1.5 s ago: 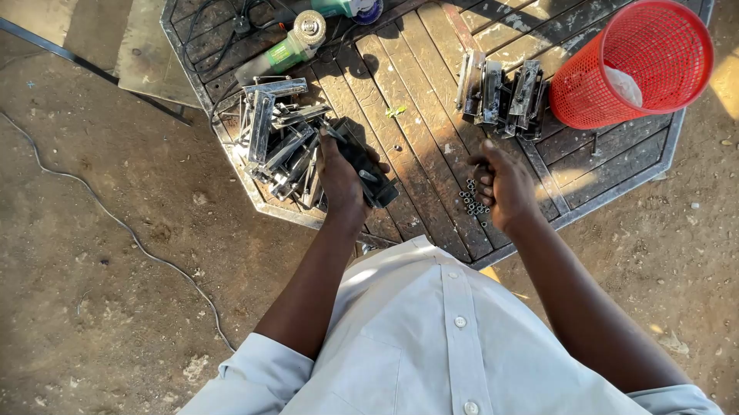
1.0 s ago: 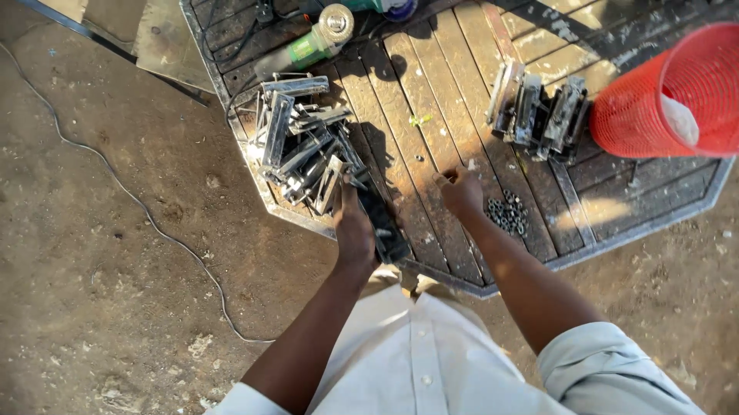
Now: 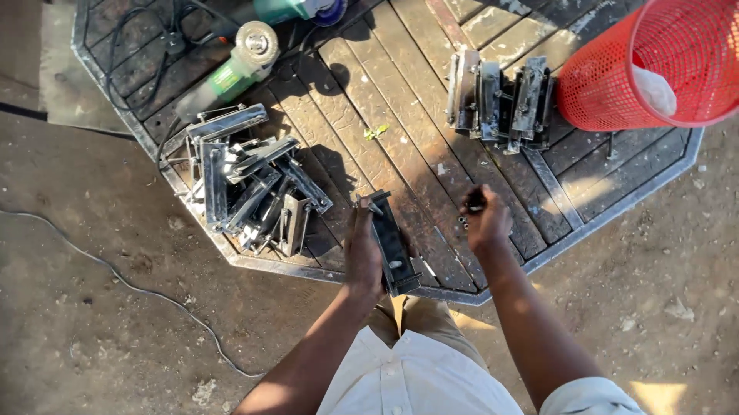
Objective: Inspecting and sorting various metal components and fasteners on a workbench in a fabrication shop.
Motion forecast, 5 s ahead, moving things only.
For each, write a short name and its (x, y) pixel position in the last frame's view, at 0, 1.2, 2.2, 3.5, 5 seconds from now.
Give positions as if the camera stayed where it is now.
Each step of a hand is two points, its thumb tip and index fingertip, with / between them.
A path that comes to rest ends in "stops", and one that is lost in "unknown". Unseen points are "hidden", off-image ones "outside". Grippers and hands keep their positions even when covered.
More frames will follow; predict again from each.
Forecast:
metal bracket with bolts: (390, 243) (465, 278) (270, 195) (262, 205) (262, 205)
metal bracket with bolts: (529, 100) (529, 100) (529, 100) (522, 197) (431, 338)
bunch of small hex nuts: (470, 207) (485, 214) (484, 213) (473, 229) (473, 229)
left hand: (359, 201)/(374, 207) (465, 234)/(464, 242) (302, 194)/(260, 168) (420, 237)/(422, 228) (451, 318)/(421, 284)
right hand: (486, 188)/(477, 191) (480, 217)/(517, 198) (472, 223)/(506, 198) (542, 201)/(519, 197) (487, 326)/(474, 308)

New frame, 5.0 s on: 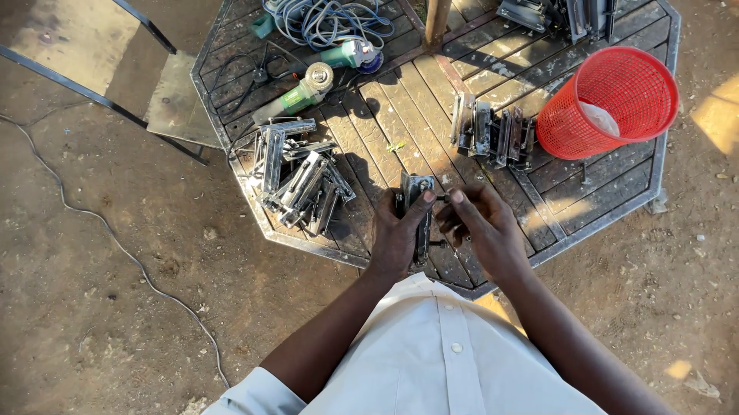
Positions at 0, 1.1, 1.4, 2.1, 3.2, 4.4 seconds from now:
metal bracket with bolts: (419, 217) (426, 213) (425, 210) (429, 204) (420, 204) (410, 201)
left hand: (432, 192)/(416, 192) (440, 184)/(424, 186) (441, 180)/(424, 185) (441, 175)/(427, 183) (434, 165)/(411, 172) (409, 161)/(377, 184)
right hand: (455, 196)/(449, 197) (450, 203)/(455, 188) (453, 195)/(456, 182) (462, 174)/(456, 168) (453, 192)/(447, 205) (440, 212)/(440, 204)

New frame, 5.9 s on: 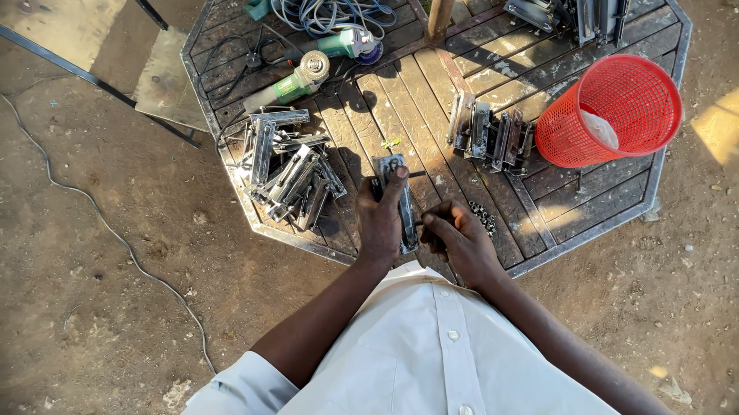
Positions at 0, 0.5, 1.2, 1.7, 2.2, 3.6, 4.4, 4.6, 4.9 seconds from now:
metal bracket with bolts: (397, 203) (394, 201) (399, 204) (404, 207) (417, 215) (420, 219) (424, 228) stops
left hand: (408, 165)/(377, 171) (394, 164)/(360, 179) (400, 166)/(368, 183) (413, 171)/(388, 176) (413, 174)/(391, 170) (420, 175)/(426, 183) (422, 184)/(424, 184) (428, 181)/(420, 179) (436, 176)/(411, 173)
right hand: (428, 221)/(425, 220) (429, 219)/(423, 214) (436, 215)/(427, 221) (451, 199)/(442, 205) (438, 157)/(420, 176) (433, 169)/(424, 170) (446, 171)/(437, 175) (439, 171)/(425, 186) (449, 175)/(437, 167)

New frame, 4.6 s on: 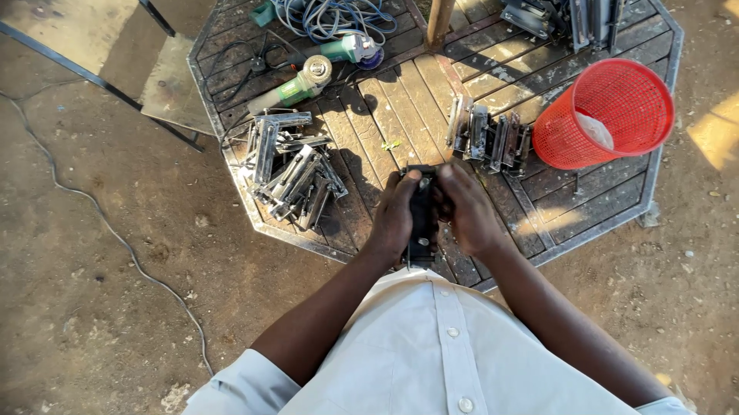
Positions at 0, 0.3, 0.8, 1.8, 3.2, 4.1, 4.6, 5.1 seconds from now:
metal bracket with bolts: (421, 216) (424, 217) (428, 218) (426, 218) (382, 194) (384, 189) (384, 188) (392, 193)
left hand: (426, 171)/(420, 172) (435, 167)/(411, 168) (437, 167)/(408, 164) (435, 170)/(404, 167) (358, 156)/(341, 165) (356, 152)/(340, 163) (356, 149)/(343, 163) (361, 163)/(347, 173)
right hand: (438, 163)/(424, 178) (448, 170)/(436, 163) (454, 165)/(431, 160) (451, 163)/(424, 164) (425, 209)/(408, 211) (423, 194)/(414, 222) (423, 207)/(410, 211) (429, 199)/(415, 218)

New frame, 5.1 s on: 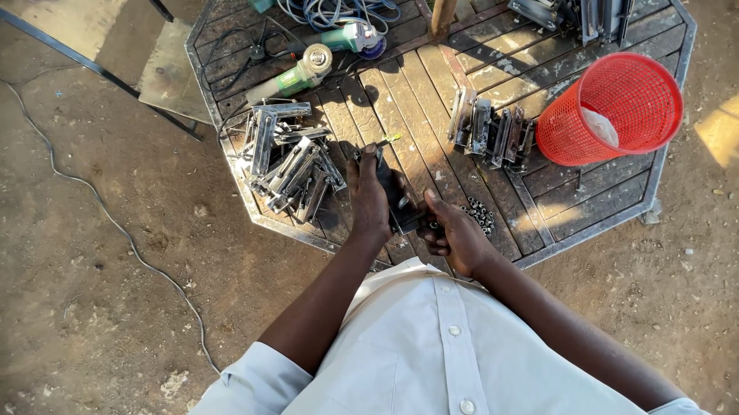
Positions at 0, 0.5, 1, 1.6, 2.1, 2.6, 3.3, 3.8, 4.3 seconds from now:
metal bracket with bolts: (390, 188) (389, 223) (394, 234) (430, 239) (410, 231) (310, 148) (319, 166) (295, 170) (295, 170)
dark metal bracket with bolts: (523, 144) (523, 144) (523, 144) (523, 144) (523, 144) (523, 144) (523, 144) (512, 125) (503, 145)
left hand: (359, 158)/(345, 167) (381, 175)/(371, 179) (415, 177)/(411, 191) (458, 184)/(451, 194) (420, 194)/(413, 195) (308, 144)/(281, 128) (330, 165)/(316, 145) (393, 234)/(389, 218) (383, 203)/(382, 201)
right hand: (427, 196)/(412, 215) (491, 239)/(488, 233) (528, 231)/(507, 223) (468, 223)/(500, 213) (469, 226)/(505, 216) (467, 230)/(492, 214) (469, 178)/(492, 169) (467, 132)/(490, 126) (493, 143)/(498, 136)

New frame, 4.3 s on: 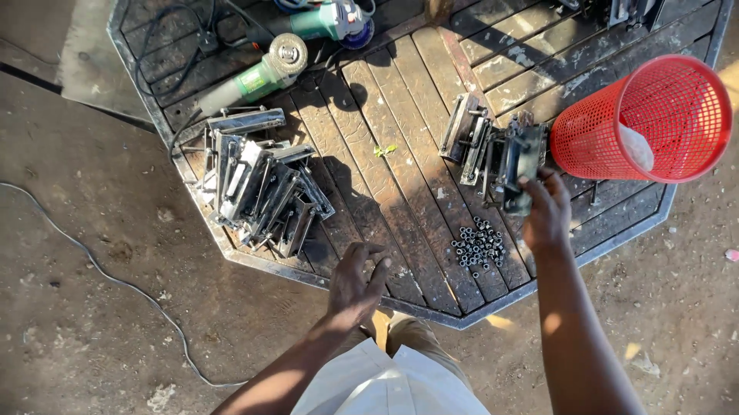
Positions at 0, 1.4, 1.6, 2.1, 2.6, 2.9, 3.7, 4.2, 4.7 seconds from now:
dark metal bracket with bolts: (523, 167) (430, 294) (435, 294) (436, 289) (439, 290) (444, 292) (406, 239) stops
left hand: (388, 260)/(384, 252) (464, 319)/(457, 290) (466, 301)/(432, 259) (468, 292)/(454, 270) (464, 284)/(442, 255) (470, 283)/(462, 271) (380, 209)/(351, 202) (380, 212)/(349, 207) (371, 211)/(350, 209)
right hand: (520, 180)/(525, 168) (459, 275)/(439, 256) (478, 260)/(450, 250) (485, 292)/(464, 266) (481, 288)/(457, 260) (509, 272)/(462, 269) (462, 307)/(443, 301) (456, 299)/(435, 306) (465, 310)/(445, 308)

